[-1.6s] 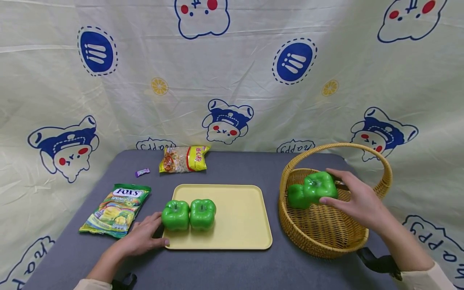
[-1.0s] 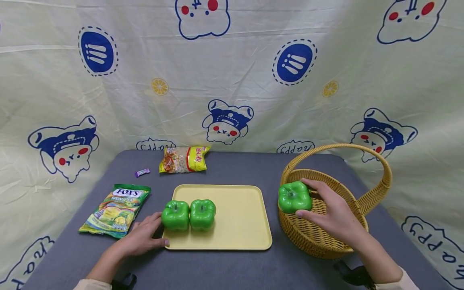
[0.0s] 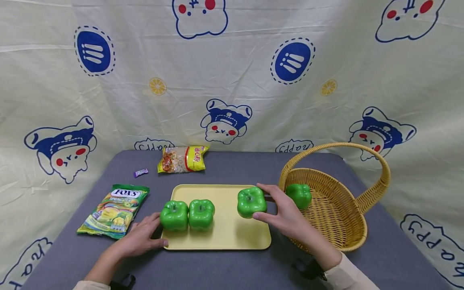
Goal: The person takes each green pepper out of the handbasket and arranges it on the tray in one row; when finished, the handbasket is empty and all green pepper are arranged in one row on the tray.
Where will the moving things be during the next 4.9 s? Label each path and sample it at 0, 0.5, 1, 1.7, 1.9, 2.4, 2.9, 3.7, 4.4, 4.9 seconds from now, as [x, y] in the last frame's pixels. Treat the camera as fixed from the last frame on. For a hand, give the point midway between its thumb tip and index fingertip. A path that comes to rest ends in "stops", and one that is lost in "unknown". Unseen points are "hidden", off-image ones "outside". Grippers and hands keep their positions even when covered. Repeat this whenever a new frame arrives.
green bell pepper: [252, 202] [238, 207] [231, 211] [228, 213] stops
right hand: [262, 199] [248, 201] [243, 204] [240, 206] [239, 207] [242, 205] [252, 198] [280, 187] [302, 181] [303, 177]

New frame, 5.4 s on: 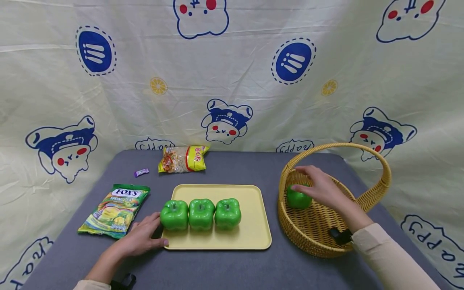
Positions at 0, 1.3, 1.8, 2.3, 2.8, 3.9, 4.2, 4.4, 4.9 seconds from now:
green bell pepper: [299, 197] [300, 198] [303, 198] [310, 200] [311, 203] [311, 208] [312, 208] [313, 207] [312, 201]
right hand: [300, 177] [305, 185] [311, 189] [317, 196] [317, 200] [306, 194] [307, 195] [309, 195] [311, 191]

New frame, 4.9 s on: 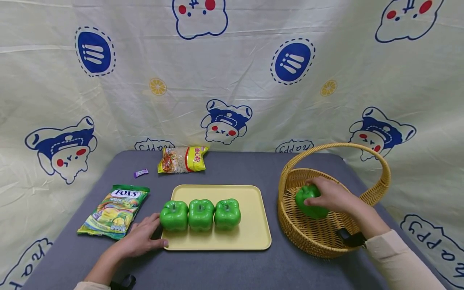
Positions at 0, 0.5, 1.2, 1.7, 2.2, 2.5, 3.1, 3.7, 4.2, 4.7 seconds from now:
green bell pepper: [311, 201] [311, 198] [308, 198] [295, 202] [278, 206] [268, 207] [258, 210] [254, 211] [253, 212] hidden
right hand: [311, 191] [313, 189] [313, 192] [303, 199] [287, 204] [277, 205] [266, 208] [262, 208] [262, 208] unknown

